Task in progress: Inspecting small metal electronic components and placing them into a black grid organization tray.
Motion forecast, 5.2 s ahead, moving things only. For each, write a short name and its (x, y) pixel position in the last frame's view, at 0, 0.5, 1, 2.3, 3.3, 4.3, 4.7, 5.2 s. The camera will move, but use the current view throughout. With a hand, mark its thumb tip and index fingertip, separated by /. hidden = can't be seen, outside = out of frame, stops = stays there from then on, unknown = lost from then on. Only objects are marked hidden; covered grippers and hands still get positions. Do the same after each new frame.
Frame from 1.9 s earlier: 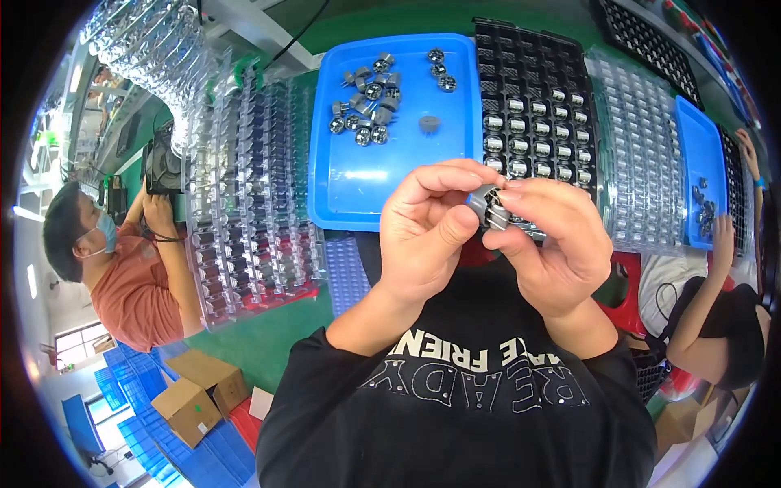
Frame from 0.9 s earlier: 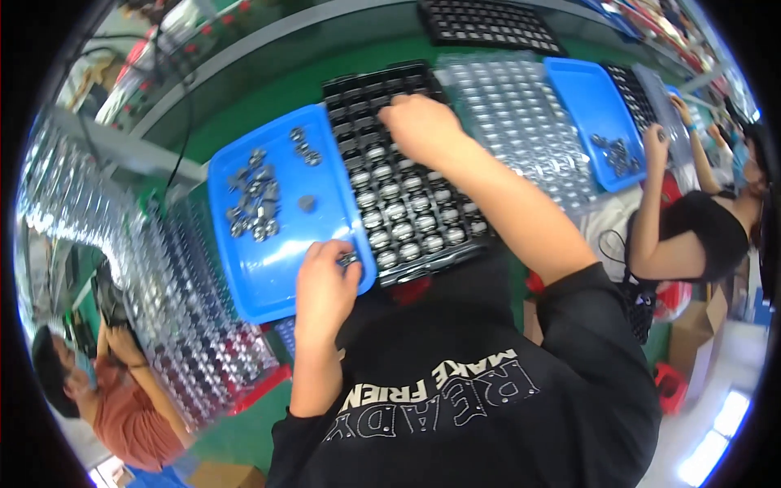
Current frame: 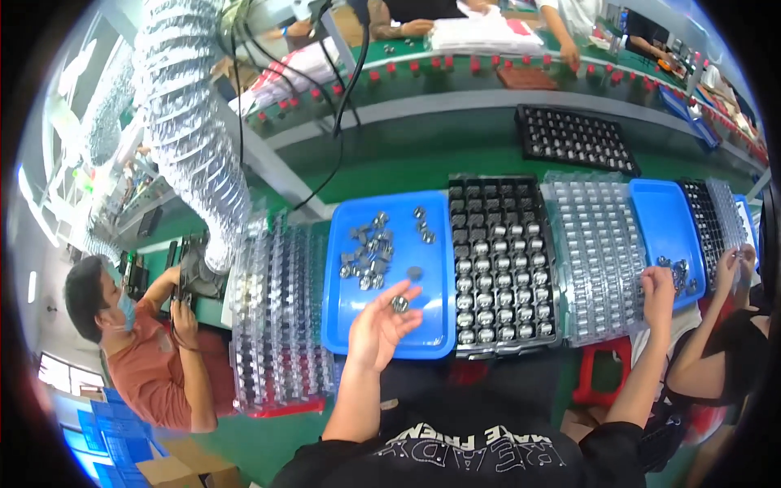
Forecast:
gray metal pronged component: (399, 304) (415, 315) (426, 327) (497, 232) stops
gray metal pronged component: (414, 272) (414, 272) (414, 272) (419, 303) (434, 323) (489, 235) (501, 213) (501, 213)
gray metal pronged component: (427, 237) (427, 237) (427, 237) (427, 237) (427, 237) (413, 244) (407, 247) (417, 274)
left hand: (391, 298)/(408, 283) (415, 315)/(429, 290) (429, 327)/(443, 299) (413, 313)/(418, 289) (430, 329)/(436, 297) (435, 240)/(434, 224) (414, 260)/(412, 244) (435, 290)/(441, 285)
right hand: (649, 280)/(649, 276) (492, 319)/(494, 297) (444, 334)/(442, 316) (646, 299)/(650, 296) (446, 337)/(446, 314) (505, 216)/(503, 209) (644, 317)/(652, 306) (661, 325)/(662, 318)

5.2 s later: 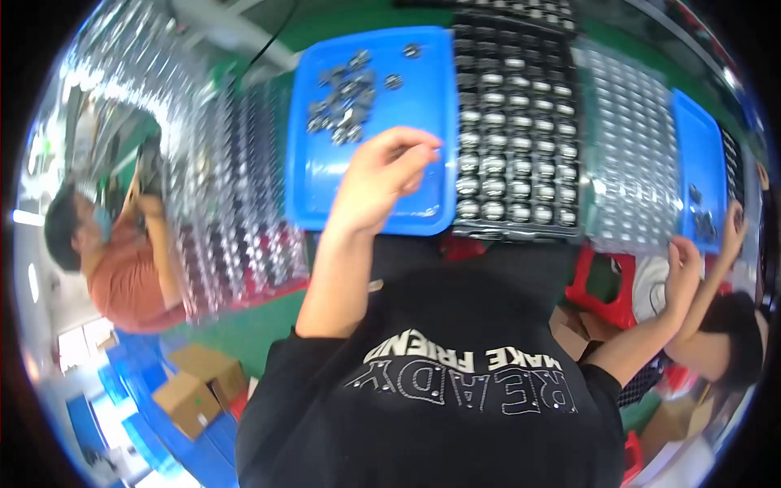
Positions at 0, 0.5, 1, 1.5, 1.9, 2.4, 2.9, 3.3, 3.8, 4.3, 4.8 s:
gray metal pronged component: (400, 128) (412, 171) (443, 171) (458, 189) (450, 188) hidden hidden hidden hidden hidden hidden
gray metal pronged component: (393, 82) (393, 82) (393, 82) (393, 82) (393, 82) (393, 82) (372, 89) (407, 122) (424, 174) (417, 203) (438, 172)
left hand: (423, 149)/(431, 143) (387, 151)/(429, 141) (438, 174)/(456, 145) (457, 195)/(467, 154) (448, 197)/(458, 156) (378, 118)/(369, 86) (373, 96)/(369, 84) (417, 136)/(406, 101) (432, 196)/(445, 137) (424, 227)/(446, 154) (453, 196)/(451, 149)
right hand: (673, 248)/(676, 241) (670, 239)/(671, 235) (673, 223)/(674, 217) (479, 204)/(487, 174) (462, 207)/(476, 181) (549, 73)/(550, 70) (639, 119)/(649, 116) (672, 148)/(671, 145) (581, 165)/(583, 148) (428, 227)/(440, 185) (460, 185)/(467, 175)

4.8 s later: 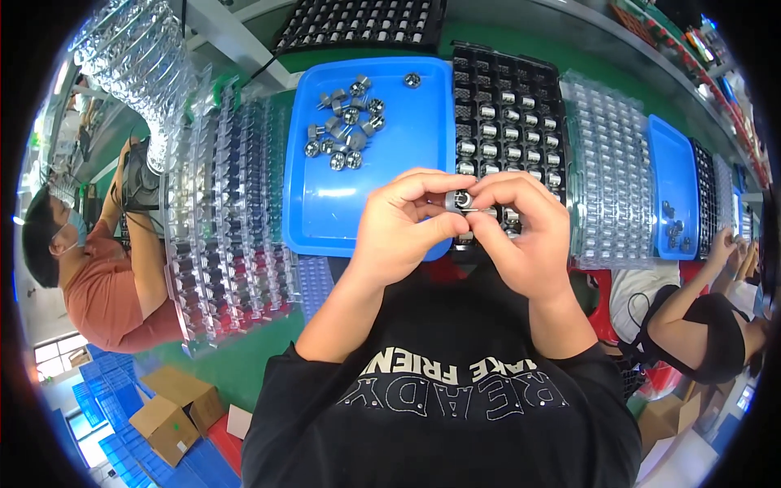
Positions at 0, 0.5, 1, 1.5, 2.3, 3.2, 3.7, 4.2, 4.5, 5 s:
gray metal pronged component: (412, 81) (406, 83) (377, 119) (339, 173) (460, 217) (474, 218) (457, 219) (447, 227) (446, 236) (452, 224)
left hand: (466, 223)/(466, 179) (413, 90)/(397, 77) (388, 102)/(398, 87) (341, 171)/(342, 153) (444, 220)/(456, 180) (462, 223)/(469, 191) (447, 227)/(453, 195) (439, 238)/(444, 203) (440, 245)/(443, 211) (451, 241)/(450, 209)
right hand: (475, 214)/(483, 205) (485, 101)/(487, 95) (626, 156)/(634, 158) (629, 150)/(628, 148) (474, 235)/(487, 206) (477, 231)/(490, 206) (463, 234)/(474, 209) (456, 241)/(463, 218) (458, 249)/(463, 226) (468, 232)/(473, 218)

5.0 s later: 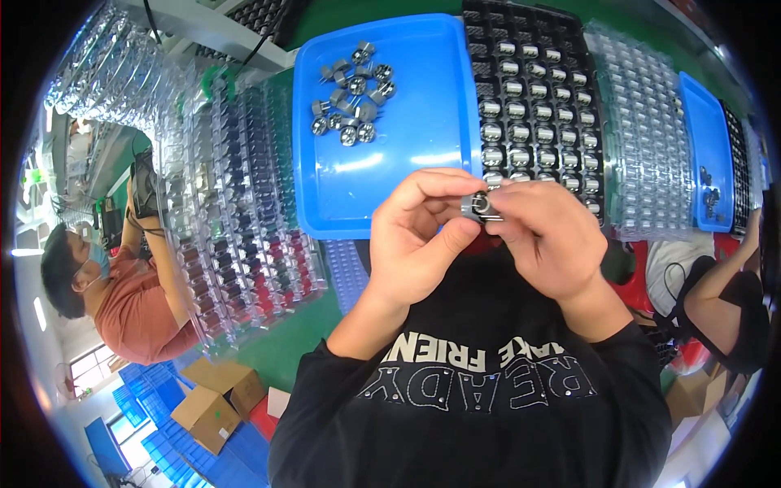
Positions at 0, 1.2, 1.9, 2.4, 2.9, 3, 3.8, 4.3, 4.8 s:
gray metal pronged component: hidden hidden (381, 134) (466, 159) (567, 160) (581, 166) (543, 198) (542, 195) hidden
left hand: (478, 225)/(475, 187) (408, 105)/(404, 74) (400, 146)/(395, 115) (447, 155)/(459, 124) (544, 164)/(560, 114) (556, 172)/(568, 112) (534, 218)/(526, 170) (531, 217)/(526, 176) (414, 147)/(410, 113)
right hand: (497, 213)/(502, 198) (687, 127)/(695, 127) (671, 99)/(672, 96) (559, 197)/(556, 176) (582, 221)/(620, 183) (575, 214)/(617, 174) (538, 219)/(560, 185) (548, 210)/(567, 183) (597, 67)/(601, 63)

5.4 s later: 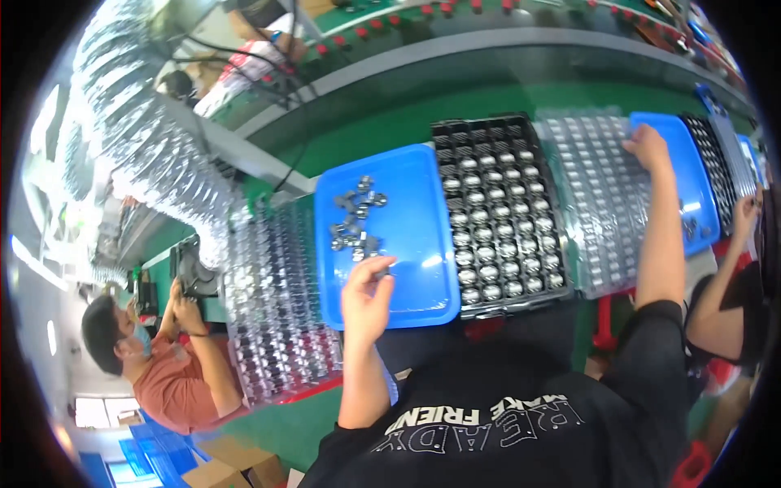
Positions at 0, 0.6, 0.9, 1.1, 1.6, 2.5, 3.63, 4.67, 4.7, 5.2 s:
gray metal pronged component: (379, 273) (387, 277) (417, 281) (426, 265) (392, 301) (521, 135) stops
left hand: (389, 281)/(389, 261) (390, 281)/(389, 260) (409, 285)/(410, 261) (432, 280)/(430, 238) (398, 304)/(406, 258) (441, 314)/(428, 275) (470, 323)/(479, 298) (382, 232)/(373, 206) (373, 254)/(362, 229) (386, 325)/(379, 311)
right hand: (625, 142)/(636, 138) (617, 142)/(619, 141) (539, 213)/(532, 197) (499, 273)/(495, 251) (414, 308)/(414, 280) (527, 131)/(529, 129) (545, 304)/(542, 286) (549, 311)/(552, 299) (548, 311)/(551, 300) (629, 286)/(643, 287)

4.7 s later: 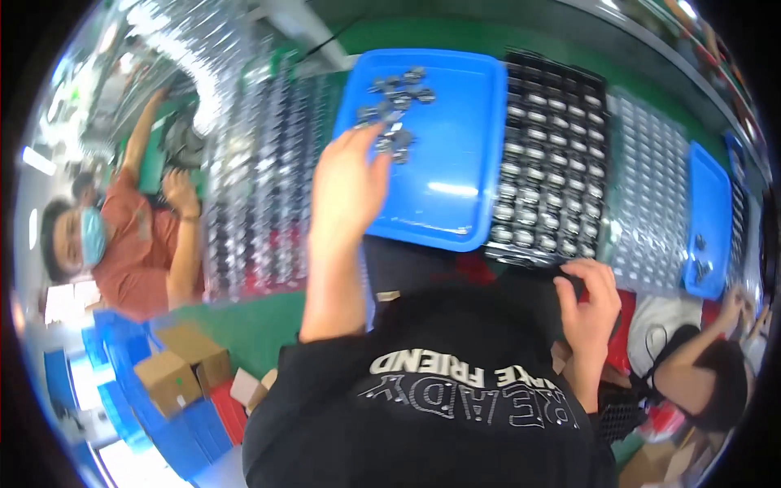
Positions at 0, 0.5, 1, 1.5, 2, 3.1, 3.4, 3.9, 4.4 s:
clear plastic blister tray: (648, 193) (636, 199) (641, 196) (663, 128) (271, 406) (361, 288) (359, 285) (359, 286) (352, 284)
left hand: (397, 154)/(393, 124) (383, 240)/(381, 222) (394, 252)/(391, 211) (413, 277)/(403, 238) (220, 429)/(204, 401) (354, 328)/(350, 333) (351, 330)/(350, 331) (352, 331)/(352, 333) (346, 333)/(344, 331)
right hand: (563, 279)/(571, 269) (633, 289)/(643, 296) (664, 274)/(659, 267) (673, 289)/(685, 247) (394, 454)/(345, 352) (401, 327)/(394, 306) (401, 326)/(397, 305) (398, 321)/(397, 303) (400, 317)/(399, 303)

